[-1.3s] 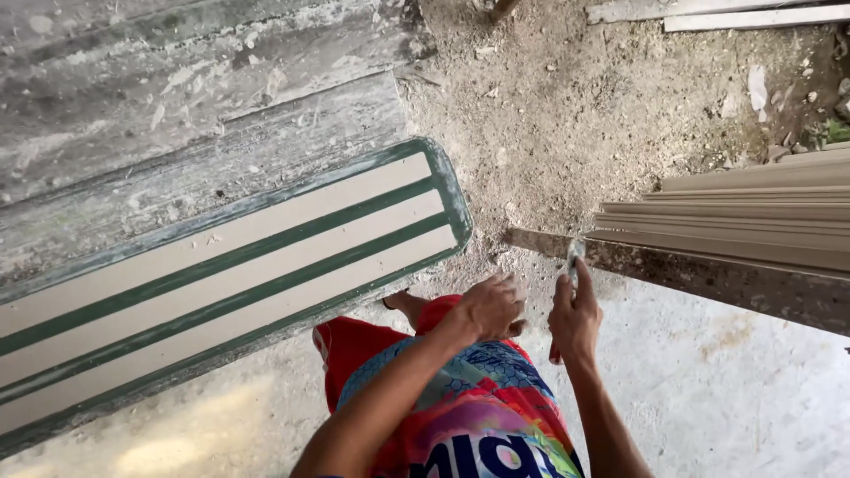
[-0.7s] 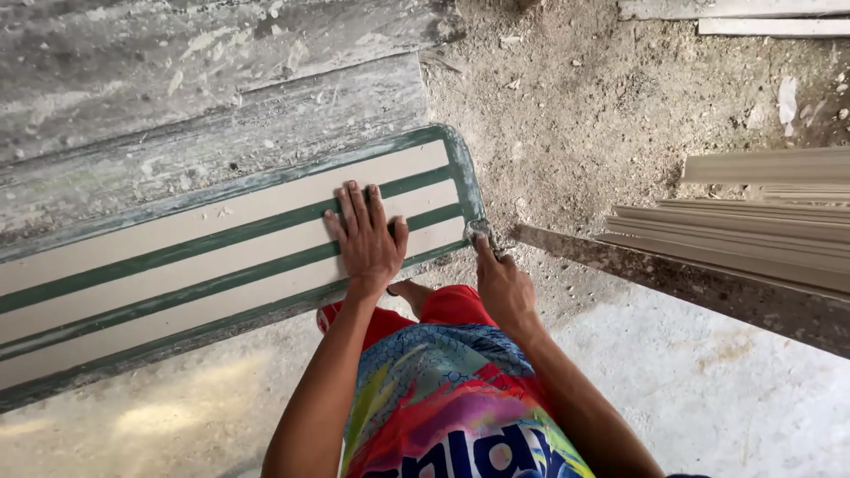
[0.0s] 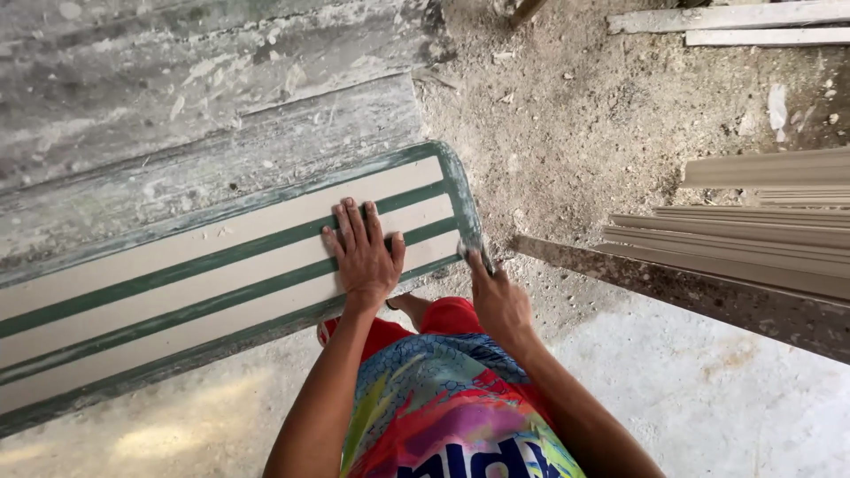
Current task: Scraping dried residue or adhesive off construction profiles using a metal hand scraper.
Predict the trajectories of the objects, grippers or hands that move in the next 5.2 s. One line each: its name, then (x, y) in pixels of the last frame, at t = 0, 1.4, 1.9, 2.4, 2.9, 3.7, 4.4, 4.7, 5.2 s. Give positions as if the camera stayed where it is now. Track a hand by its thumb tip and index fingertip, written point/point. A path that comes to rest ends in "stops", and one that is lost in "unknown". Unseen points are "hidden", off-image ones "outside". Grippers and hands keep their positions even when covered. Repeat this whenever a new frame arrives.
metal hand scraper: (475, 255) (528, 265) (513, 195) (548, 265) (416, 214) (406, 207) (349, 229) (369, 224) (353, 229)
left hand: (398, 230)/(370, 200) (392, 226)/(355, 198) (387, 226)/(350, 200) (395, 253)/(358, 233) (246, 275)/(196, 268) (177, 332)/(131, 357) (194, 322)/(142, 344) (198, 318)/(148, 340) (204, 318)/(159, 338)
right hand: (472, 276)/(469, 254) (529, 282)/(527, 273) (507, 212)/(507, 221) (539, 273)/(537, 272) (420, 229)/(414, 208) (415, 227)/(405, 209) (362, 245)/(358, 222) (381, 247)/(379, 221) (362, 251)/(366, 224)

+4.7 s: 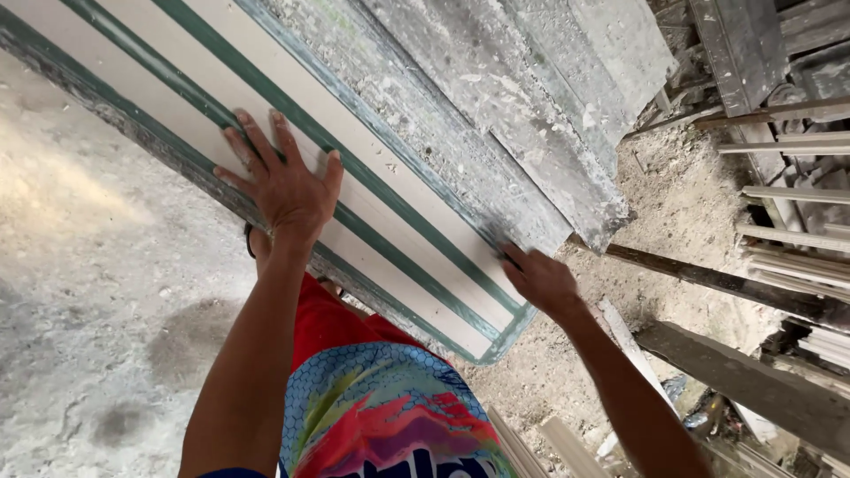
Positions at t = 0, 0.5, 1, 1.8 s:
metal hand scraper: (505, 248) (498, 241) (467, 208) (407, 149)
left hand: (334, 152)/(277, 113) (340, 159)/(285, 122) (346, 169)/(288, 134) (354, 170)/(300, 137)
right hand: (504, 270)/(505, 250) (496, 262)/(499, 244) (468, 230)/(473, 214) (411, 167)/(415, 154)

